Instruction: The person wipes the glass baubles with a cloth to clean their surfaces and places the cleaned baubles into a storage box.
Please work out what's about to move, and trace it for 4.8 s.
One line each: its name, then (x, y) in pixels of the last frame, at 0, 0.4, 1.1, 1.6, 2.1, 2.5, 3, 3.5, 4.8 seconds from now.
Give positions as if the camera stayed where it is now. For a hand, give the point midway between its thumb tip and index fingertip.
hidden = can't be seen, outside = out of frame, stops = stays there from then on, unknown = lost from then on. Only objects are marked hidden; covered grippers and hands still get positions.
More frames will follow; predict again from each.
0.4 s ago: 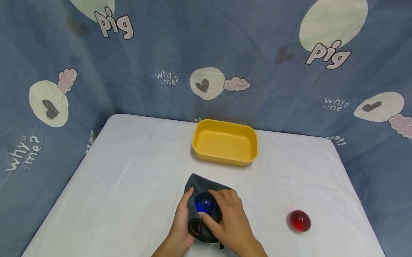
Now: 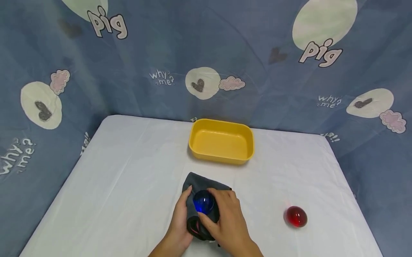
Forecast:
blue glass bauble: (203, 201) (210, 198) (207, 198) (224, 175) (243, 147) (238, 147) (236, 149) (236, 150) (239, 154)
dark grey cloth: (204, 210) (209, 206) (206, 208) (204, 201) stops
left hand: (189, 182) (195, 181) (194, 184) (184, 180) stops
right hand: (197, 200) (203, 197) (200, 195) (220, 170) (236, 144) (232, 146) (229, 152) (229, 153) (264, 171)

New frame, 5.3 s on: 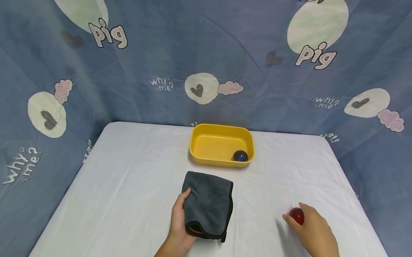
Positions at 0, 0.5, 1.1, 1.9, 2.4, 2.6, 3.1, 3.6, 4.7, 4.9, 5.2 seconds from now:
red glass bauble: (296, 216) (299, 216) (271, 206) (200, 210) (203, 210) (205, 210) (209, 211) (205, 212) (203, 215) (203, 217) (206, 213)
dark grey cloth: (208, 204) (207, 204) (209, 206) (203, 211) (204, 212) (204, 212) (206, 213) (205, 212) (204, 213) (204, 215) (205, 217)
right hand: (284, 209) (293, 214) (263, 200) (198, 202) (200, 206) (201, 206) (204, 202) (201, 207) stops

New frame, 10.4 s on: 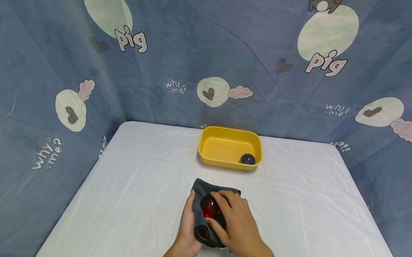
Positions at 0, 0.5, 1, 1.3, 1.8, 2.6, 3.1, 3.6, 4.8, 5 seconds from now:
red glass bauble: (210, 206) (213, 206) (212, 204) (213, 206) (215, 206) stops
dark grey cloth: (207, 215) (208, 218) (208, 215) (208, 215) (209, 218) (211, 218) (213, 222) (212, 217) stops
right hand: (202, 205) (205, 204) (205, 201) (205, 206) (207, 204) (208, 207) (212, 207) stops

